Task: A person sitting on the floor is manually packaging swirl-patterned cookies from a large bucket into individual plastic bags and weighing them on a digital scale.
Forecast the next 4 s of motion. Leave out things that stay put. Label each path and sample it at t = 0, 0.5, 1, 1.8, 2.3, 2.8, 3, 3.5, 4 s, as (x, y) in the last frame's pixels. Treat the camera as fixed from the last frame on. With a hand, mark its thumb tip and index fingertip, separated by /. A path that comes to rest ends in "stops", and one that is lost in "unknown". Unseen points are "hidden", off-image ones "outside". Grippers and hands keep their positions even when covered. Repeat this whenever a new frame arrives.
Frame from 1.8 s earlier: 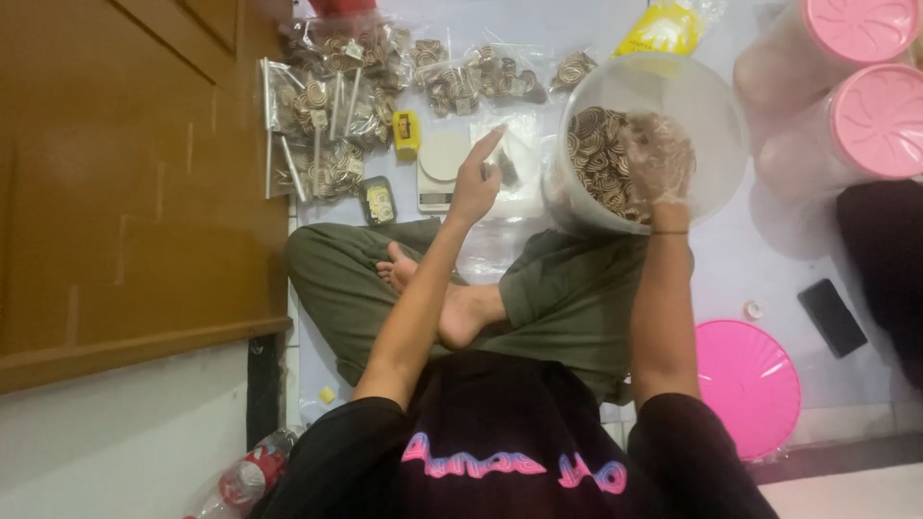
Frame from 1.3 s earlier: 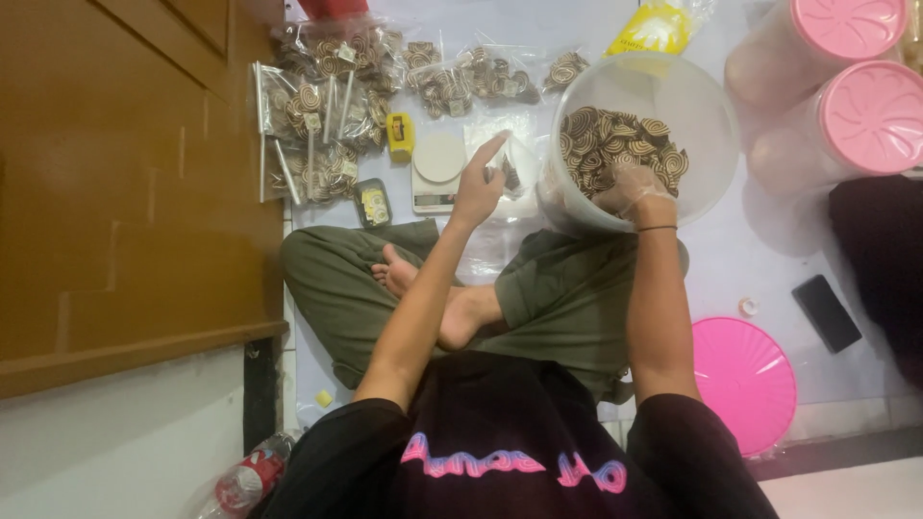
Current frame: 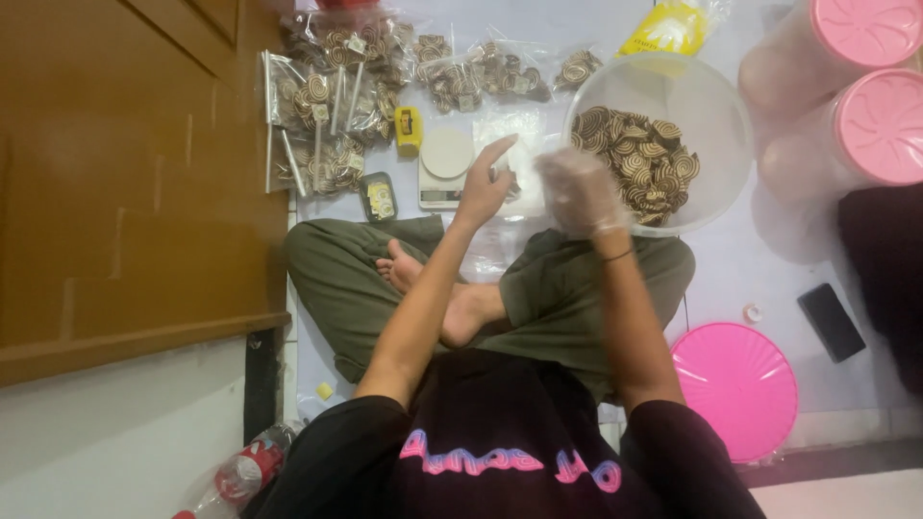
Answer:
clear plastic bag of swirl cookies: (509, 183) (511, 184) (512, 175) (513, 171) (514, 173) (522, 178) (519, 181) (509, 151) (488, 142)
left hand: (505, 177)/(516, 140) (506, 175)/(517, 140) (506, 171)/(516, 135) (502, 179)/(521, 132) (502, 174)/(518, 129) (511, 177)/(526, 132) (506, 174)/(516, 128) (503, 132)/(514, 101) (462, 136)/(484, 132)
right hand: (544, 178)/(541, 172) (659, 165)/(659, 165) (663, 175)/(671, 183) (522, 173)/(519, 169) (640, 164)/(658, 143) (651, 177)/(650, 182) (644, 166)/(650, 168) (526, 163)/(527, 114) (534, 125)/(528, 130)

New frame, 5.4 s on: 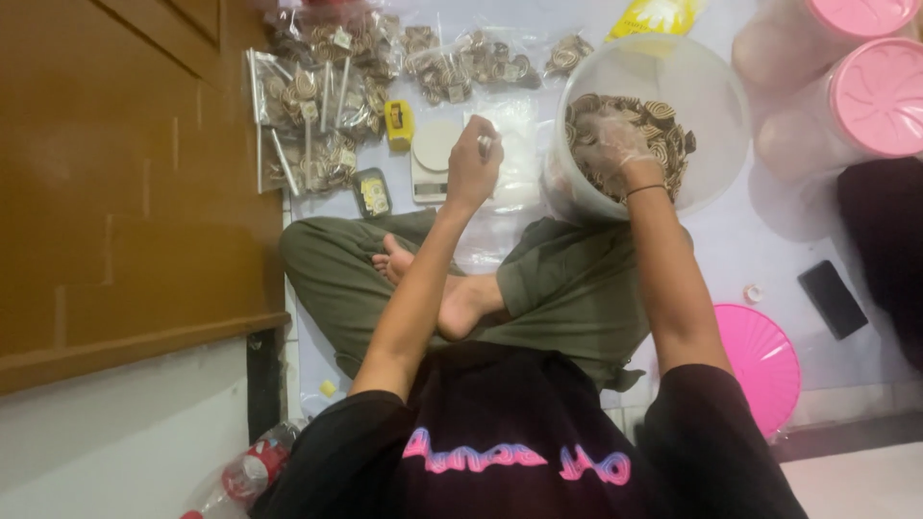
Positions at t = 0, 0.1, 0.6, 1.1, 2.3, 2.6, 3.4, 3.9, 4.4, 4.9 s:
clear plastic bag of swirl cookies: (492, 148) (495, 157) (491, 164) (493, 157) (500, 167) (503, 167) (496, 174) (506, 174) (509, 173) (502, 177)
left hand: (496, 144)/(495, 135) (493, 143)/(503, 140) (483, 145)/(501, 126) (477, 145)/(499, 121) (488, 151)/(508, 126) (489, 154)/(510, 126) (489, 152)/(505, 130) (493, 163)/(513, 138) stops
right hand: (570, 153)/(574, 123) (571, 161)/(572, 143) (550, 116)/(542, 123) (523, 145)/(504, 137) (618, 71)/(615, 70) (511, 159)/(519, 162) (613, 116)/(605, 118) (584, 167)/(590, 155) (596, 149)/(586, 149) (581, 122)/(579, 107)

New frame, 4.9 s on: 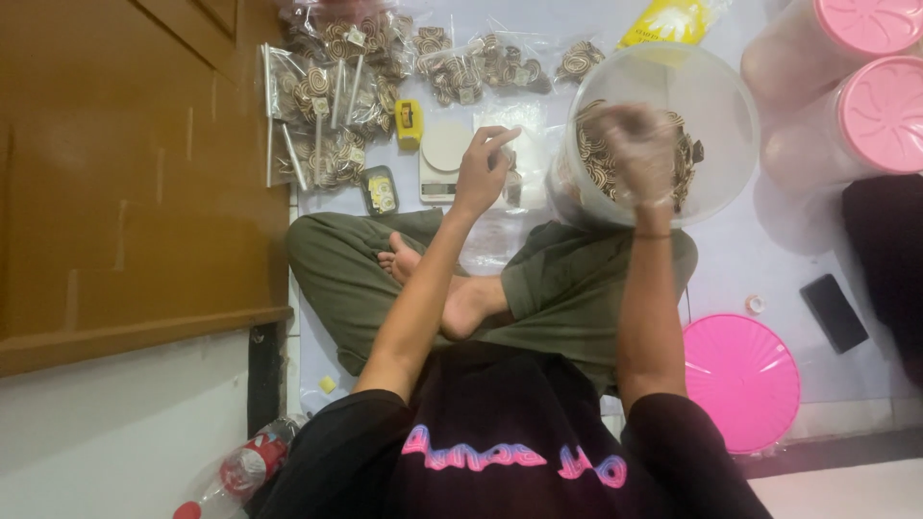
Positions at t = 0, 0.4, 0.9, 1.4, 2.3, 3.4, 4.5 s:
clear plastic bag of swirl cookies: (512, 176) (518, 172) (516, 168) (523, 176) (506, 168) (522, 174) (524, 161)
left hand: (502, 159)/(521, 133) (501, 156)/(523, 129) (495, 157)/(517, 129) (504, 163)/(526, 133) (492, 158)/(511, 126) (502, 162)/(523, 132) (509, 145)/(530, 116)
right hand: (594, 123)/(593, 108) (530, 159)/(516, 150) (627, 145)/(632, 138) (606, 201)/(618, 183) (539, 160)/(506, 150) (599, 204)/(611, 186) (585, 135)/(591, 127)

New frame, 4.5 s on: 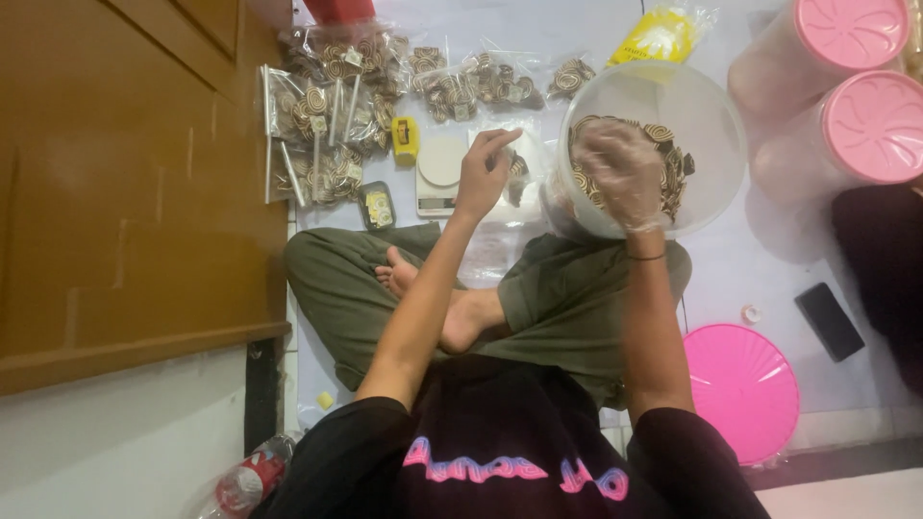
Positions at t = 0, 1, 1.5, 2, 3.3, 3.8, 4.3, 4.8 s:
clear plastic bag of swirl cookies: (516, 176) (499, 195) (447, 158) (449, 156) (474, 162) (481, 157) (465, 148) (438, 159)
left hand: (502, 160)/(522, 132) (450, 136)/(432, 110) (376, 190)/(365, 169) (409, 209)/(406, 190) (459, 219)/(458, 199) (417, 205)/(417, 180) (386, 190)/(385, 169) (425, 204)/(429, 187)
right hand: (574, 150)/(581, 142) (512, 184)/(505, 193) (468, 149)/(468, 152) (476, 156)/(477, 148) (493, 143)/(487, 139) (499, 142)/(497, 138) (475, 130)/(473, 127) (474, 177)/(477, 160)

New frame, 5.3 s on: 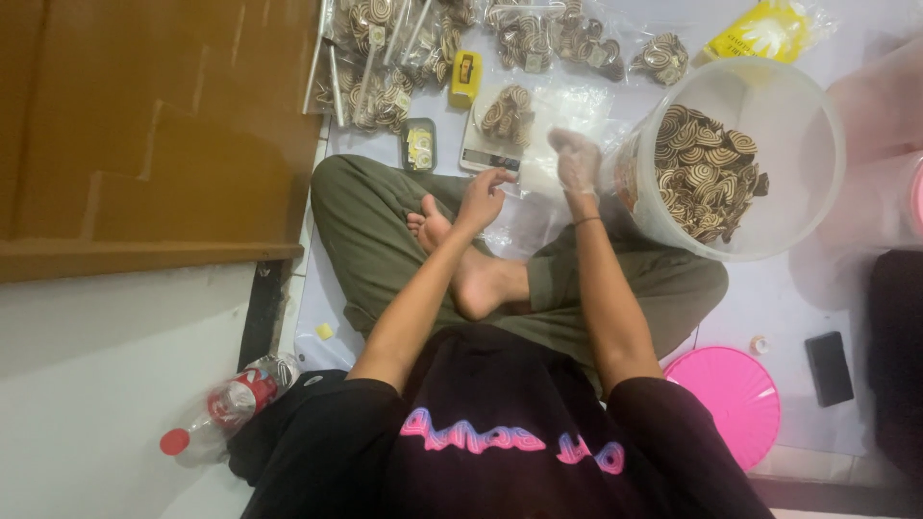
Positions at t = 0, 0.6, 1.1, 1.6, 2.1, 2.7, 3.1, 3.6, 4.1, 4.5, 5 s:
left hand: (499, 192)/(514, 178) (522, 173)/(504, 130) (529, 168)/(504, 140) (520, 161)/(496, 134) (532, 180)/(523, 150) (513, 174)/(506, 149) (518, 171)/(509, 137) (512, 171)/(503, 136) (438, 140)/(424, 108) (457, 155)/(447, 126) (515, 161)/(503, 130)
right hand: (566, 150)/(553, 132) (525, 141)/(541, 109) (511, 141)/(520, 116) (581, 139)/(570, 133) (693, 146)/(704, 134) (565, 152)/(559, 140) (550, 148)/(521, 133) (581, 155)/(569, 136) (704, 150)/(729, 128) (568, 158)/(570, 144) (531, 132)/(527, 124)

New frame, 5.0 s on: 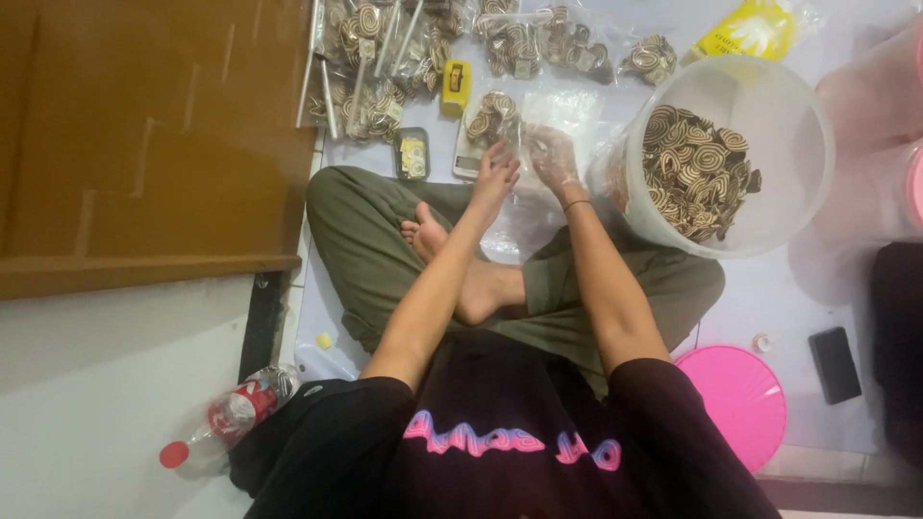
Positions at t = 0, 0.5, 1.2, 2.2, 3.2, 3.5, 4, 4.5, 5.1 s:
left hand: (512, 170)/(499, 141) (514, 167)/(503, 141) (519, 185)/(509, 161) (528, 184)/(519, 151) (530, 201)/(538, 177) (517, 193)/(523, 168) (501, 172)/(494, 147) (488, 159)/(476, 119) (487, 163)/(490, 129)
right hand: (527, 141)/(523, 134) (522, 156)/(509, 131) (560, 172)/(541, 154) (527, 136)/(538, 143) (668, 135)/(676, 130) (599, 162)/(605, 145) (540, 143)/(523, 134) (524, 140)/(514, 125) (512, 138)/(499, 127)

